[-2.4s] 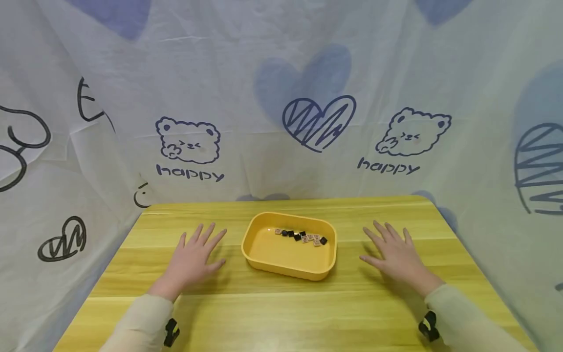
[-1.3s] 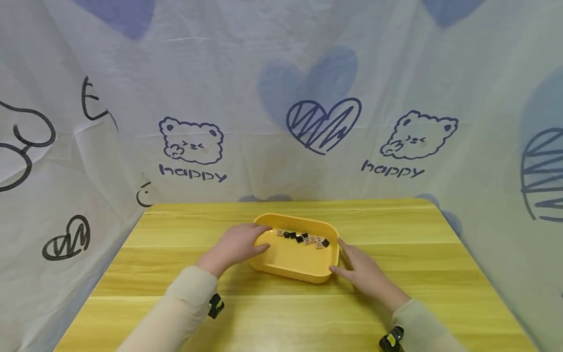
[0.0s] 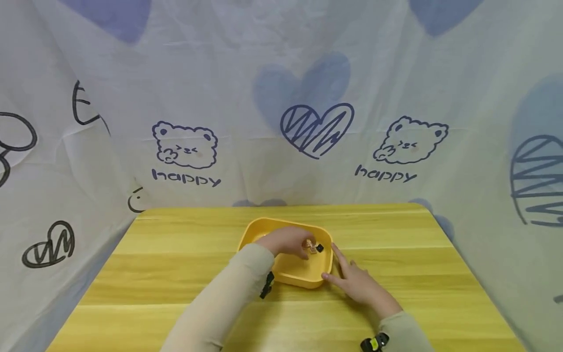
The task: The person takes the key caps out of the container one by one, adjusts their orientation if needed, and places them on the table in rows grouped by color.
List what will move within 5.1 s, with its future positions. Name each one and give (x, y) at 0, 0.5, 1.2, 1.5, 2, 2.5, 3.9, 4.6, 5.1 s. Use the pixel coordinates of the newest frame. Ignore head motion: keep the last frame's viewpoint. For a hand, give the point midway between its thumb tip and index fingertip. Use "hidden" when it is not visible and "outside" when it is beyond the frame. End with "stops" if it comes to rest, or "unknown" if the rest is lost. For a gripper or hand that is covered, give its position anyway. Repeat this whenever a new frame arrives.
light pink key cap: (312, 251) (312, 251) (314, 253) (310, 253) (305, 252) (298, 255) (300, 297) (305, 306) (306, 309)
left hand: (308, 247) (311, 250) (308, 252) (306, 254) (304, 248) (297, 254) (299, 293) (306, 302) (305, 304)

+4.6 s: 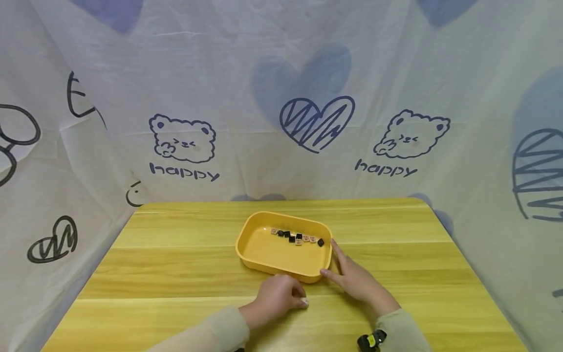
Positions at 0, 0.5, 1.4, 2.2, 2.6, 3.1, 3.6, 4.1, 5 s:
light pink key cap: (298, 242) (298, 242) (298, 242) (298, 242) (298, 242) (298, 243) (295, 249) (298, 250) (304, 255)
left hand: (305, 296) (304, 299) (304, 276) (300, 248) (299, 247) (298, 245) (293, 249) (292, 251) (305, 251)

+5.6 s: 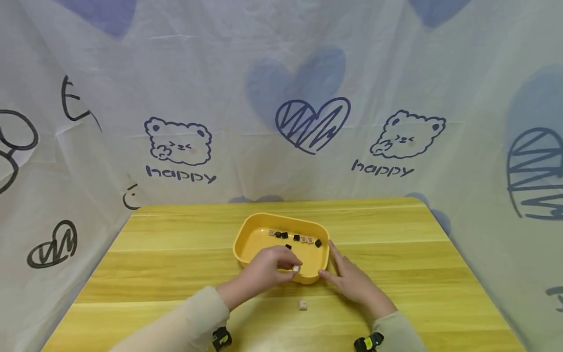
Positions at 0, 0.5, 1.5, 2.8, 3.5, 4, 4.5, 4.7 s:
light pink key cap: (296, 268) (293, 291) (292, 303) stops
left hand: (297, 265) (292, 287) (290, 298) (299, 287) (280, 245) (270, 235) stops

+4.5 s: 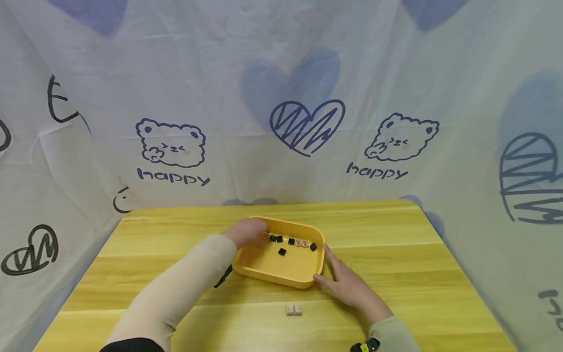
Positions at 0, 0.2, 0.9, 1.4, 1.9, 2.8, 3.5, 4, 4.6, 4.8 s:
light pink key cap: (266, 237) (266, 237) (266, 250) (272, 250) (282, 262) (280, 298) (279, 307) (280, 310) (279, 308) (277, 306)
left hand: (264, 237) (263, 238) (264, 249) (272, 252) (282, 260) (277, 293) (276, 303) stops

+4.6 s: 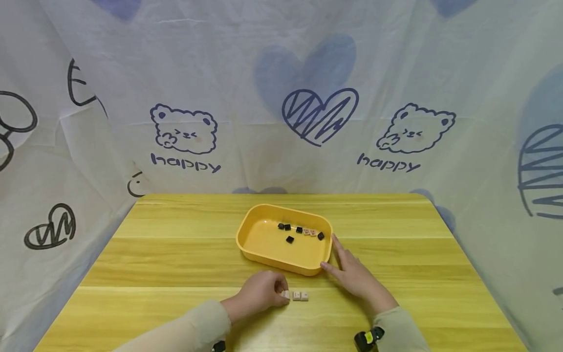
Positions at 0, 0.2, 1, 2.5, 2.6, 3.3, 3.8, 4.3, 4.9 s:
left hand: (286, 292) (284, 290) (287, 292) (303, 259) (305, 256) (304, 235) (307, 235) (304, 241) (303, 251)

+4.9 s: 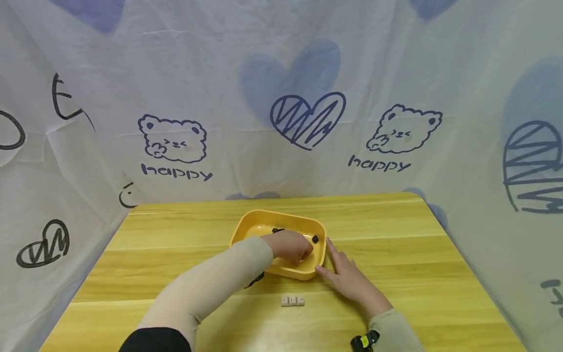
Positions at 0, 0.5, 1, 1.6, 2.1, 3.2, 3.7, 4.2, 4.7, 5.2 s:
light pink key cap: (297, 246) (293, 249) (288, 262) (283, 280) (273, 290) (276, 299) stops
left hand: (297, 255) (291, 251) (288, 260) (282, 275) (273, 287) (276, 296) (277, 297) (277, 289) (280, 268) (289, 244)

